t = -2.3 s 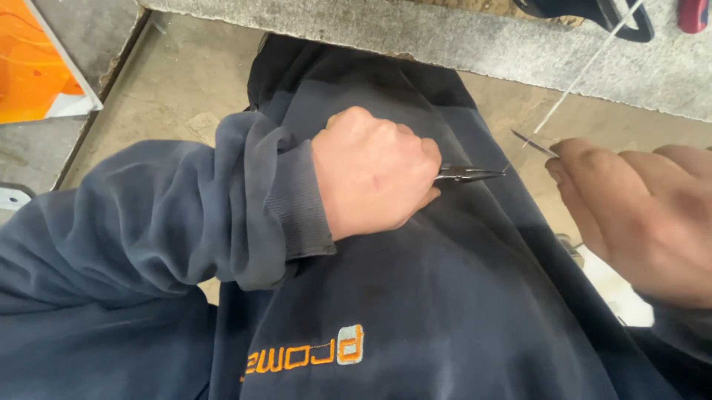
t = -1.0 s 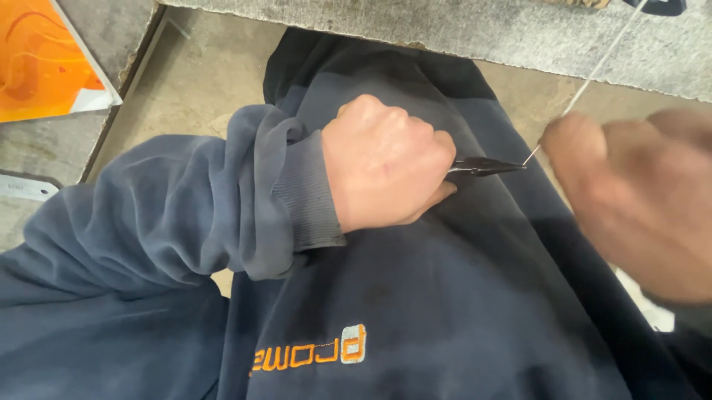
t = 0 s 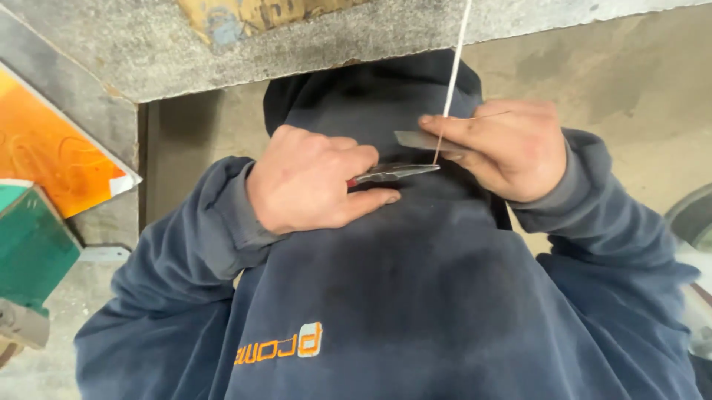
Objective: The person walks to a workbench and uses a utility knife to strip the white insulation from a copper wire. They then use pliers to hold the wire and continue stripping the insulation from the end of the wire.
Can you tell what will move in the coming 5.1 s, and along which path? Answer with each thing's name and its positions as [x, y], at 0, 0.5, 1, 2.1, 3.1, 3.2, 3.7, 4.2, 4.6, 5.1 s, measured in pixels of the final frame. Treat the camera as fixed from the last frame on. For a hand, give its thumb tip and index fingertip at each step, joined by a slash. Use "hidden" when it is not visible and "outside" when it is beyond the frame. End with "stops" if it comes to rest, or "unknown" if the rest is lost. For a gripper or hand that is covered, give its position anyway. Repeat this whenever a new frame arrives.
red-handled needle-nose pliers: [384, 173] [374, 180] [365, 182] [371, 180] [376, 178] [361, 183] [344, 188] [356, 187] [334, 194] [410, 71]
flat steel knife blade: [425, 141] [400, 164] [399, 171] [446, 147] [451, 184] [481, 170] [402, 193] [412, 202] [504, 142] [500, 129]
white-sleeved copper lead wire: [454, 76] [452, 74] [450, 73] [434, 80] [443, 79] [422, 85] [355, 102] [366, 96] [433, 86] [457, 58]
left hand: [388, 196]/[353, 177] [390, 202]/[360, 181] [389, 200]/[364, 181] [389, 207]/[354, 186] [387, 202]/[356, 182] [381, 204]/[359, 182] [373, 223]/[366, 200] [376, 224]/[364, 199] [363, 179]/[385, 160] [445, 108]/[457, 91]
right hand: [445, 149]/[430, 119] [405, 157]/[402, 134] [411, 142]/[401, 133] [439, 148]/[447, 131] [463, 143]/[464, 141] [472, 160]/[477, 149] [400, 159]/[400, 153] [420, 154]/[416, 148] [451, 151]/[472, 133] [481, 159]/[442, 157]

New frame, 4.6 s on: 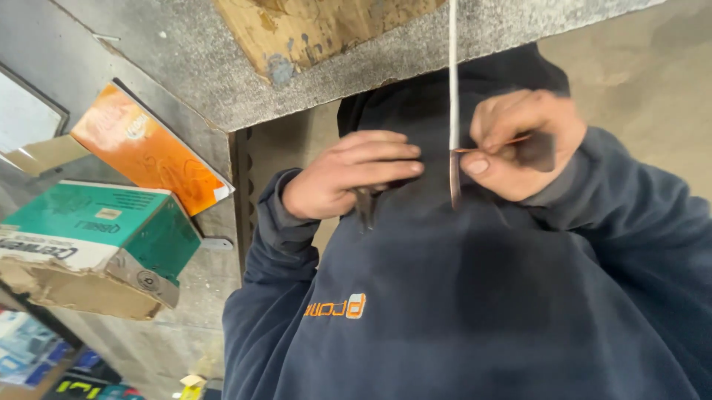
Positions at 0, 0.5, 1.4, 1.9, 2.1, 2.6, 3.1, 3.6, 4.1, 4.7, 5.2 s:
red-handled needle-nose pliers: [364, 204] [415, 91] [400, 80] [397, 111] [433, 182] [496, 170] [494, 169] [499, 172] [500, 169] [473, 178] [453, 181]
flat steel knife blade: [536, 151] [528, 138] [521, 183] [550, 214] [614, 164] [598, 128] [582, 123] [581, 122] [578, 119] [552, 172] [494, 144]
white-sleeved copper lead wire: [454, 98] [472, 69] [449, 39] [486, 53] [488, 48] [483, 49] [475, 48] [475, 49] [490, 46] stops
left hand: [393, 190]/[413, 172] [451, 124]/[470, 104] [440, 120]/[441, 129] [426, 142]/[441, 134] [445, 188]/[455, 175] [513, 179]/[527, 152] [513, 184]/[522, 163] [519, 178]/[521, 159] [522, 177]/[513, 163] [498, 196]/[469, 185] [471, 206]/[450, 184]
right hand: [475, 163]/[501, 142] [502, 172]/[469, 168] [474, 146]/[497, 114] [508, 159]/[526, 162] [539, 169]/[566, 125] [554, 123]/[556, 108] [542, 115]/[540, 108] [540, 115]/[535, 110] [543, 112]/[535, 110] [567, 134]/[573, 111] [500, 146]/[507, 133]

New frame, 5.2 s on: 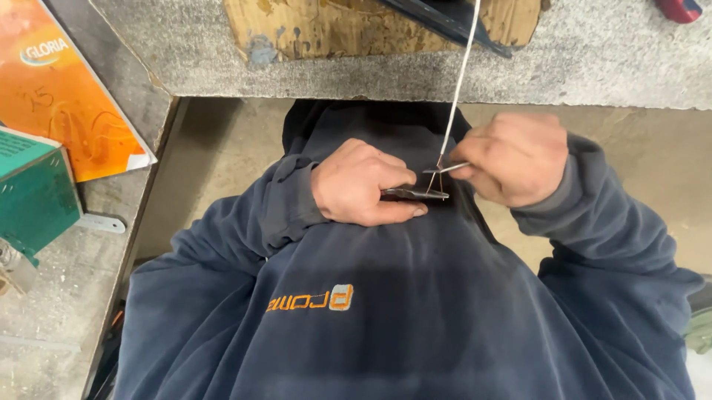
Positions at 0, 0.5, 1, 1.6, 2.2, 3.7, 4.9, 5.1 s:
flat steel knife blade: [447, 169] [447, 197] [459, 195] [444, 167] [408, 161] [430, 172] [431, 185] [430, 201]
white-sleeved copper lead wire: [457, 94] [458, 96] [461, 93] [473, 90] [489, 61] [482, 91] [456, 102] [447, 107]
left hand: [417, 217]/[401, 197] [413, 215]/[394, 198] [410, 216]/[386, 197] [412, 212]/[379, 190] [407, 214]/[391, 187] [411, 206]/[378, 188] [411, 216]/[388, 194] [409, 218]/[383, 195]
right hand: [450, 172]/[460, 162] [448, 180]/[460, 167] [476, 188]/[486, 171] [504, 146]/[499, 144] [441, 168]/[450, 145] [503, 203]/[454, 159] [497, 180]/[464, 159] [482, 180]/[462, 167]

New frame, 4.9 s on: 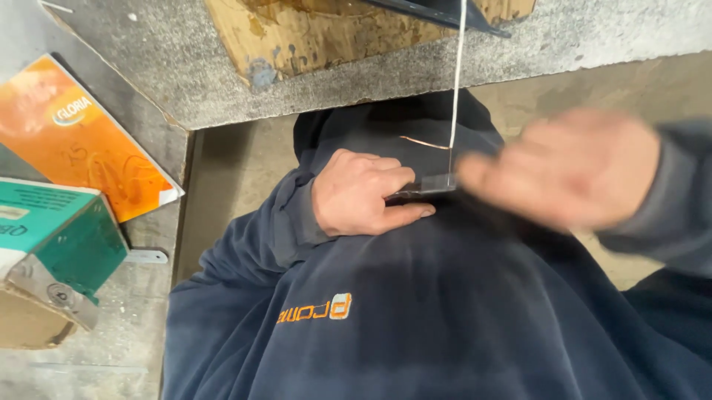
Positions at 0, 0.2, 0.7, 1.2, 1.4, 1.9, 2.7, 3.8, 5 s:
red-handled needle-nose pliers: [412, 194] [406, 199] [400, 200] [398, 198] [398, 199] [395, 198] [400, 198] [399, 198] [395, 201]
flat steel knife blade: [441, 183] [443, 199] [443, 192] [441, 193] [439, 183] [434, 164] [448, 172] hidden [406, 185]
white-sleeved copper lead wire: [456, 93] [448, 100] [433, 102] [426, 100] [426, 102] [417, 102] [430, 105] [433, 106] [422, 110]
left hand: [427, 215]/[402, 195] [426, 217]/[397, 197] [422, 221]/[402, 197] [420, 220]/[403, 198] [420, 219]/[403, 197] [416, 220]/[400, 199] [421, 222]/[398, 200] [415, 224]/[403, 201] [418, 230]/[429, 195]
right hand: [508, 169]/[470, 153] [493, 169]/[470, 160] [448, 170]/[450, 159] [430, 172]/[440, 164] [433, 155]/[440, 154] [432, 160]/[436, 160] [464, 183]/[457, 131] [452, 179]/[440, 155] [415, 190]/[402, 175]

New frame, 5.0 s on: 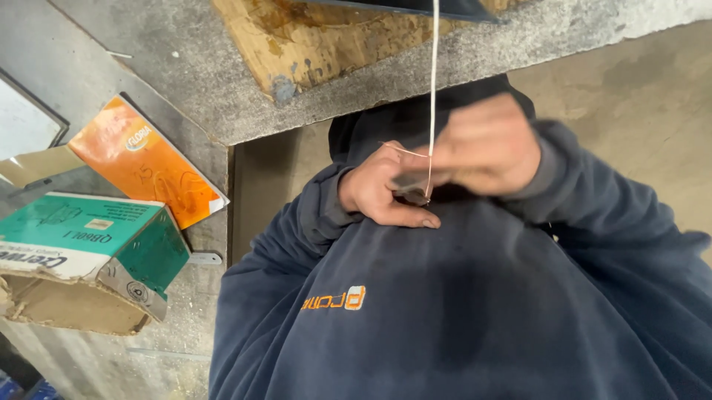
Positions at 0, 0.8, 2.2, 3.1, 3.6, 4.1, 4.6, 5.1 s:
red-handled needle-nose pliers: [412, 196] [411, 197] [397, 190] [404, 189] [405, 192] [403, 195] [357, 182] [420, 126]
flat steel knife blade: [418, 178] [413, 166] [425, 145] [402, 153] [497, 99] [465, 128] [481, 185] [493, 193]
white-sleeved copper lead wire: [433, 100] [429, 104] [457, 83] [457, 68] [445, 86] [437, 91] [442, 97] [458, 85]
left hand: [437, 224]/[446, 187] [427, 229]/[428, 193] [428, 205]/[393, 195] [431, 209]/[401, 192] [428, 208]/[413, 197] [423, 206]/[421, 196] [386, 183]/[396, 171] [445, 138]/[467, 129]
right hand: [429, 183]/[412, 168] [423, 193]/[402, 161] [521, 151]/[471, 148] [502, 160]/[452, 151] [491, 144]/[492, 127] [448, 140]/[433, 156] [453, 181]/[446, 187] [461, 197]/[461, 201]

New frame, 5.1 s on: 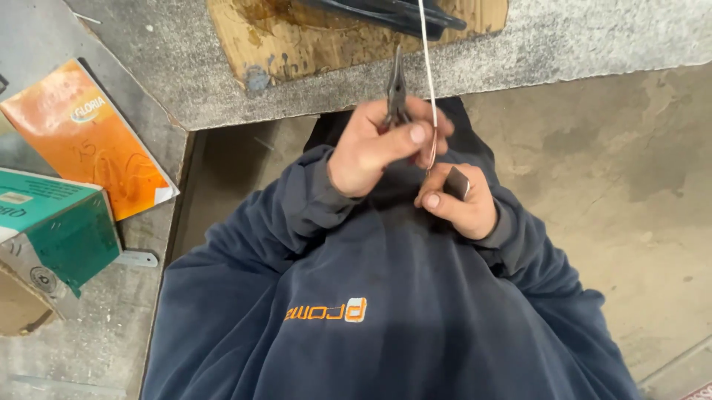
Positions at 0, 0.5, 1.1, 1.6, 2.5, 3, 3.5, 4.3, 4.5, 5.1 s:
red-handled needle-nose pliers: [396, 100] [385, 178] [190, 14] outside outside outside stops
flat steel knife blade: [457, 184] [473, 162] [522, 63] [496, 33] outside outside stops
white-sleeved copper lead wire: [431, 84] [416, 74] [442, 67] [442, 67] [442, 67] [442, 67] outside outside outside outside
motor stator with copper windings: [395, 11] [395, 11] [395, 11] outside outside stops
red and black diagonal cutters: hidden outside outside outside outside hidden hidden [620, 45] [619, 42] [647, 58]
left hand: [417, 126]/[437, 124] [416, 168]/[408, 174] [251, 18]/[262, 15] outside outside [564, 111]/[586, 88] [627, 32]/[677, 9] [626, 29]/outside [621, 28]/outside [694, 57]/outside
right hand: [426, 199]/[425, 206] [447, 173]/[443, 179] [497, 59]/[493, 48] [477, 34]/[487, 27] [518, 13]/outside unknown

